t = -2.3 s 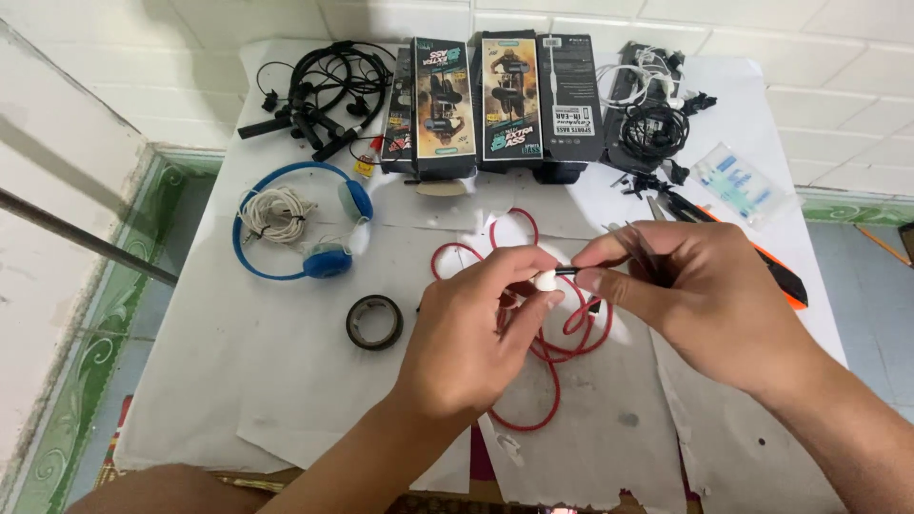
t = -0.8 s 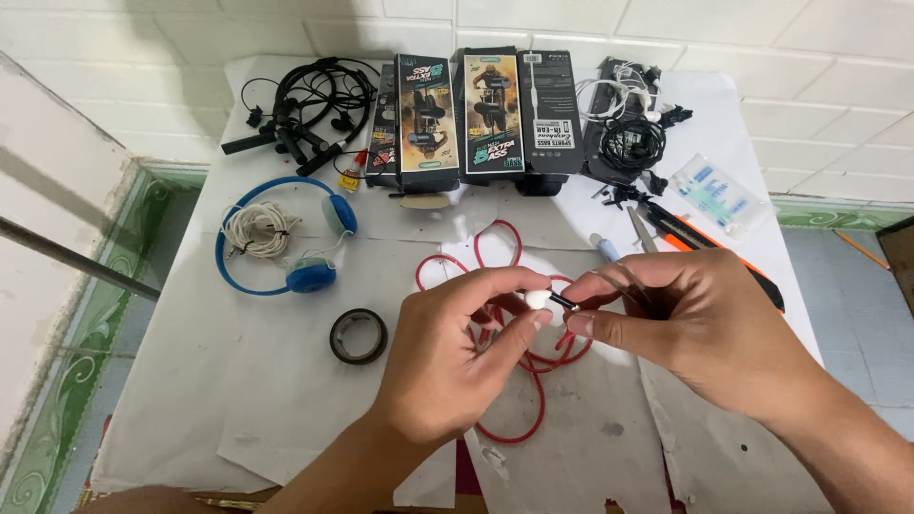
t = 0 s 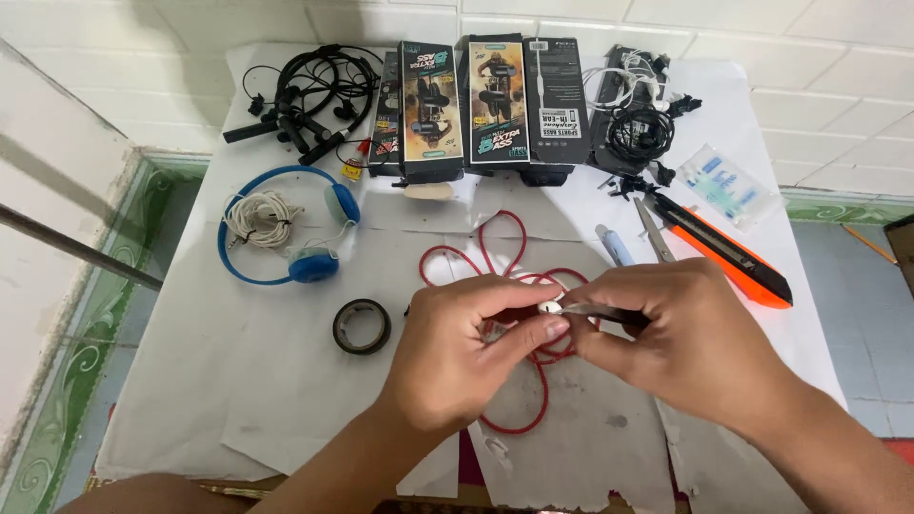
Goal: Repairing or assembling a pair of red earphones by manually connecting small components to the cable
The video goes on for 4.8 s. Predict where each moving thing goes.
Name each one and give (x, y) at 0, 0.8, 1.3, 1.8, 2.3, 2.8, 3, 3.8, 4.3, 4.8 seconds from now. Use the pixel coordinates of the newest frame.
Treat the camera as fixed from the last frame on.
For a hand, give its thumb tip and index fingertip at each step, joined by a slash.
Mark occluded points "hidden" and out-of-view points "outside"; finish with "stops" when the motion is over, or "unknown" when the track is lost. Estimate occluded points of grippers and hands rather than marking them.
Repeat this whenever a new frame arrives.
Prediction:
metal tweezers: (606, 313) (604, 321) (599, 313) (596, 315) (598, 319) (601, 302) (604, 305) (624, 295) (625, 297) (610, 299)
left hand: (556, 330)/(555, 296) (554, 335)/(556, 309) (550, 336)/(559, 309) (546, 329)/(552, 305) (548, 336)/(556, 312) (546, 330)/(560, 304) (543, 320)/(556, 291) (537, 298)/(551, 262) (552, 304)/(554, 277) (560, 320)/(564, 293)
right hand: (589, 339)/(569, 314) (576, 349)/(570, 347) (562, 345)/(552, 341) (559, 341)/(546, 321) (563, 347)/(556, 342) (566, 336)/(560, 335) (567, 331)/(561, 330) (585, 318)/(562, 316) (587, 327)/(560, 312) (576, 339)/(573, 349)

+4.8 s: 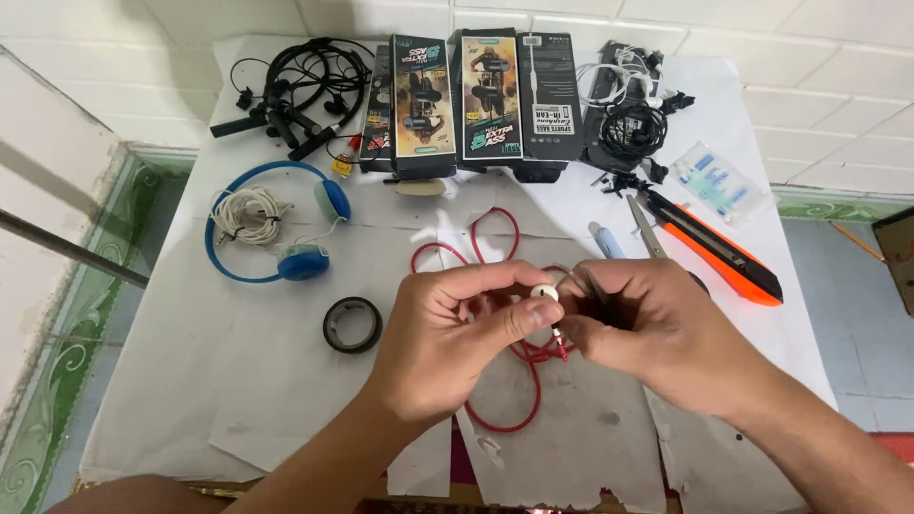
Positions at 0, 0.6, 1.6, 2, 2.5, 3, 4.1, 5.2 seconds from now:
red-cabled earphones with white earbud: (540, 348) (535, 340) (546, 329) (550, 320) (547, 323) (545, 323) (532, 334) (536, 337)
metal tweezers: (600, 296) (627, 280) (686, 291) (644, 298) (639, 301) (636, 298) (642, 312) (643, 301)
left hand: (550, 317)/(554, 290) (537, 303)/(537, 271) (528, 315)/(553, 280) (535, 323)/(559, 287) (541, 328)/(558, 294) (538, 323)/(551, 291) (527, 300)/(539, 275) (527, 308)/(557, 279)
right hand: (566, 336)/(563, 346) (571, 338)/(561, 282) (595, 332)/(605, 301) (574, 345)/(580, 320) (567, 335)/(567, 320) (566, 325)/(562, 319) (556, 323)/(558, 299) (569, 331)/(557, 320)

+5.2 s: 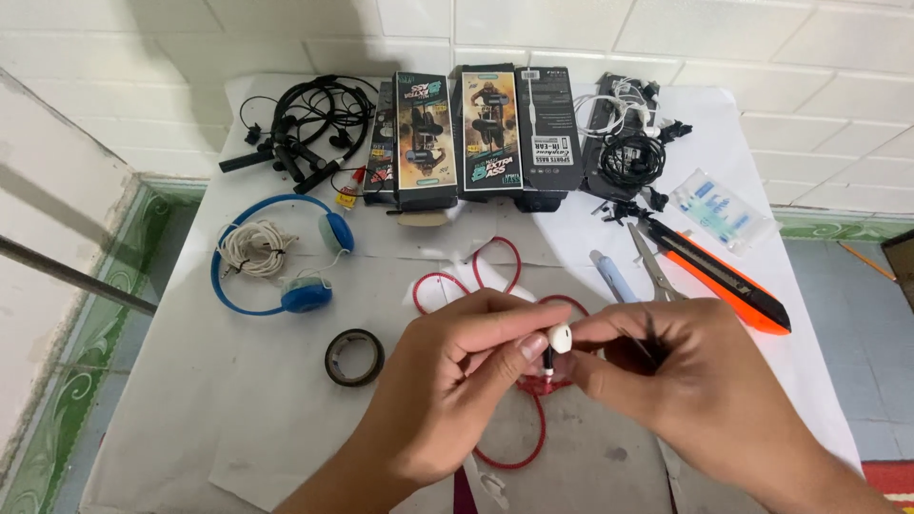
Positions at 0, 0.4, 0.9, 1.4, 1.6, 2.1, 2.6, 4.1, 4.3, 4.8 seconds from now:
red-cabled earphones with white earbud: (543, 377) (545, 383) (554, 379) (538, 378) (541, 379) (544, 378) (539, 376) (539, 335) stops
metal tweezers: (651, 340) (630, 330) (627, 325) (610, 326) (606, 327) (621, 318) (655, 296) (702, 314) stops
left hand: (532, 350)/(563, 320) (540, 355)/(559, 321) (551, 377)/(562, 316) (519, 359)/(553, 307) (526, 360)/(550, 307) (534, 356)/(556, 300) (531, 346)/(559, 302) (552, 398)/(574, 364) stops
right hand: (577, 370)/(564, 358) (565, 367)/(553, 373) (566, 356)/(550, 359) (557, 349)/(541, 344) (556, 347)/(539, 356) (558, 339)/(543, 350) (591, 323)/(560, 315) (617, 337)/(598, 329) (615, 341)/(595, 327) (613, 343)/(589, 332)

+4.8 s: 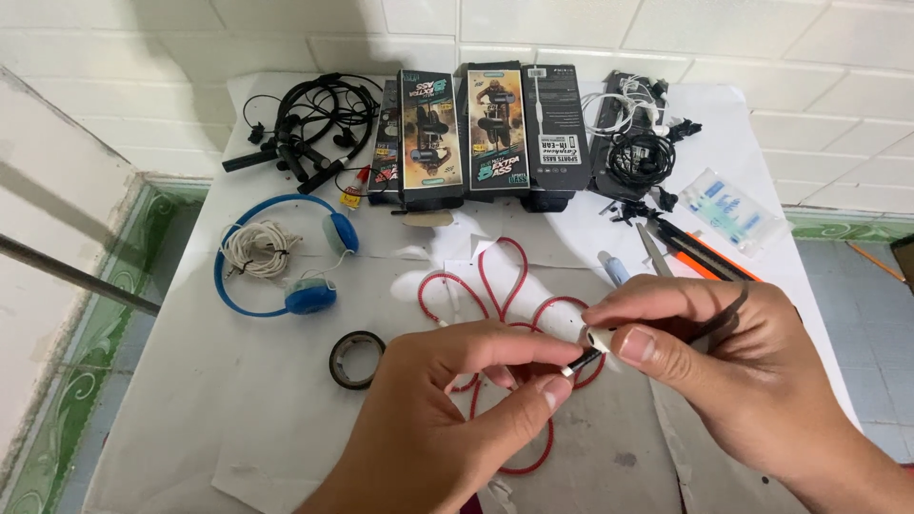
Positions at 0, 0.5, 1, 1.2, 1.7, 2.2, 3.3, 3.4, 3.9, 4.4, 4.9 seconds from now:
metal tweezers: (715, 320) (701, 309) (691, 324) (691, 329) (673, 326) (666, 328) (653, 346) (648, 344) (623, 349) (616, 348) (622, 340)
left hand: (555, 402)/(573, 365) (558, 389)/(566, 358) (567, 391)/(564, 363) (572, 400)/(570, 366) (579, 413)/(582, 382) (578, 419)/(587, 386) (542, 395)/(553, 372) (541, 392)/(553, 366) (542, 396)/(543, 389) (542, 398)/(543, 390) (537, 392)/(542, 378)
right hand: (619, 344)/(595, 333) (610, 330)/(610, 352) (615, 320)/(622, 386) (621, 321)/(628, 391) (609, 309)/(624, 402) (606, 311)/(612, 392) (564, 361)/(565, 367) (562, 361)/(563, 364) (560, 364)/(560, 375) (563, 362)/(568, 381) (567, 353)/(562, 366)

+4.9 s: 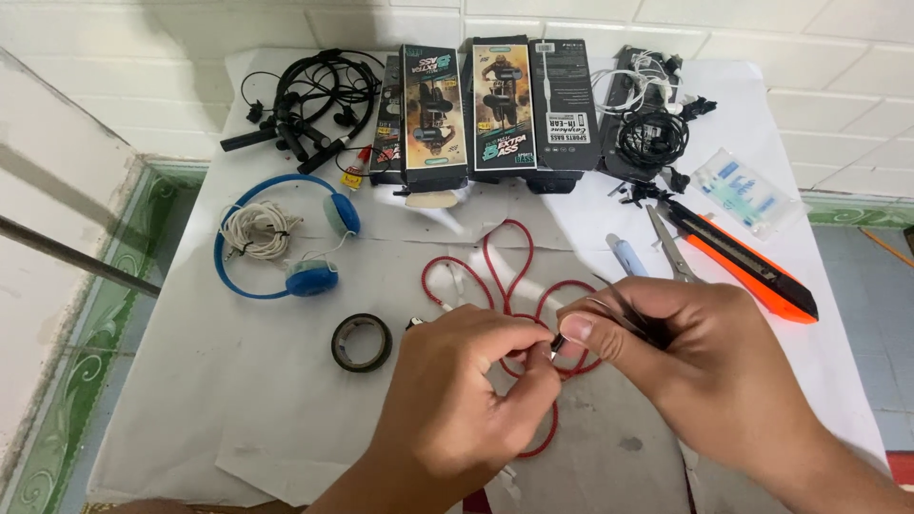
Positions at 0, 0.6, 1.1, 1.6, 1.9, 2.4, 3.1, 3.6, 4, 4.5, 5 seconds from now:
red-cabled earphones with white earbud: (540, 321) (546, 324) (557, 341) (559, 367) (558, 375) (556, 382) (550, 393) (547, 371) stops
metal tweezers: (633, 320) (626, 320) (635, 301) (656, 304) (640, 300) (705, 252) (666, 258) (636, 309) (596, 323) (585, 326) (584, 320)
left hand: (545, 372)/(550, 358) (550, 368)/(550, 349) (548, 348)/(562, 354) (546, 328)/(571, 306) (559, 344)/(564, 255) (542, 334)/(537, 294) (544, 336)/(534, 299) (529, 336)/(540, 292) (529, 345)/(544, 308) (527, 343)/(538, 303) (528, 347)/(535, 306)
right hand: (576, 332)/(570, 346) (574, 331)/(578, 354) (591, 319)/(562, 327) (606, 336)/(570, 321) (599, 316)/(568, 285) (677, 273)/(658, 236) (641, 284)/(621, 244) (612, 326)/(589, 290) (606, 351)/(562, 313) (608, 345)/(570, 318) (606, 344)/(561, 310)

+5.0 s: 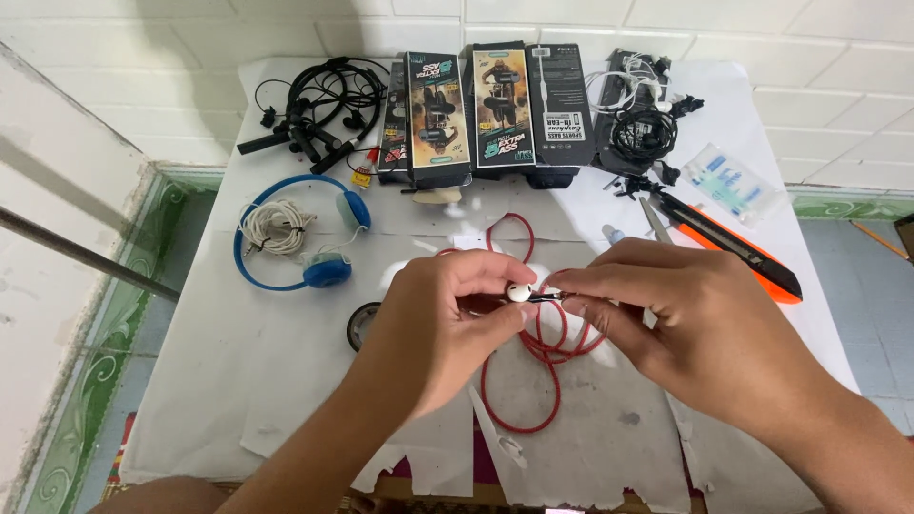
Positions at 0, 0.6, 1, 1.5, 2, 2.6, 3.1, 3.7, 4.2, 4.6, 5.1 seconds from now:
red-cabled earphones with white earbud: (543, 340) (543, 344) (540, 340) (535, 347) (540, 350) (537, 346) (540, 339) (545, 340) (545, 344) (545, 344) (531, 320)
metal tweezers: (571, 296) (549, 287) (601, 293) (614, 299) (614, 295) (606, 291) (616, 289) (599, 299) (579, 289) (615, 292) (615, 290)
left hand: (522, 320)/(528, 286) (517, 307)/(524, 262) (524, 304)/(522, 282) (542, 308)/(547, 298) (538, 314)/(554, 280) (528, 296)/(541, 279) (517, 304)/(530, 280) (534, 307)/(546, 281) (537, 305)/(549, 276) (533, 292)/(552, 284) (503, 249)/(517, 241)
right hand: (591, 316)/(551, 287) (589, 297)/(567, 282) (577, 307)/(570, 301) (584, 315)/(579, 319) (591, 314)/(586, 309) (570, 304)/(572, 308) (588, 310)/(583, 308) (589, 317)/(577, 295) (593, 301)/(583, 290) (589, 298)/(580, 289) (571, 410)/(550, 407)

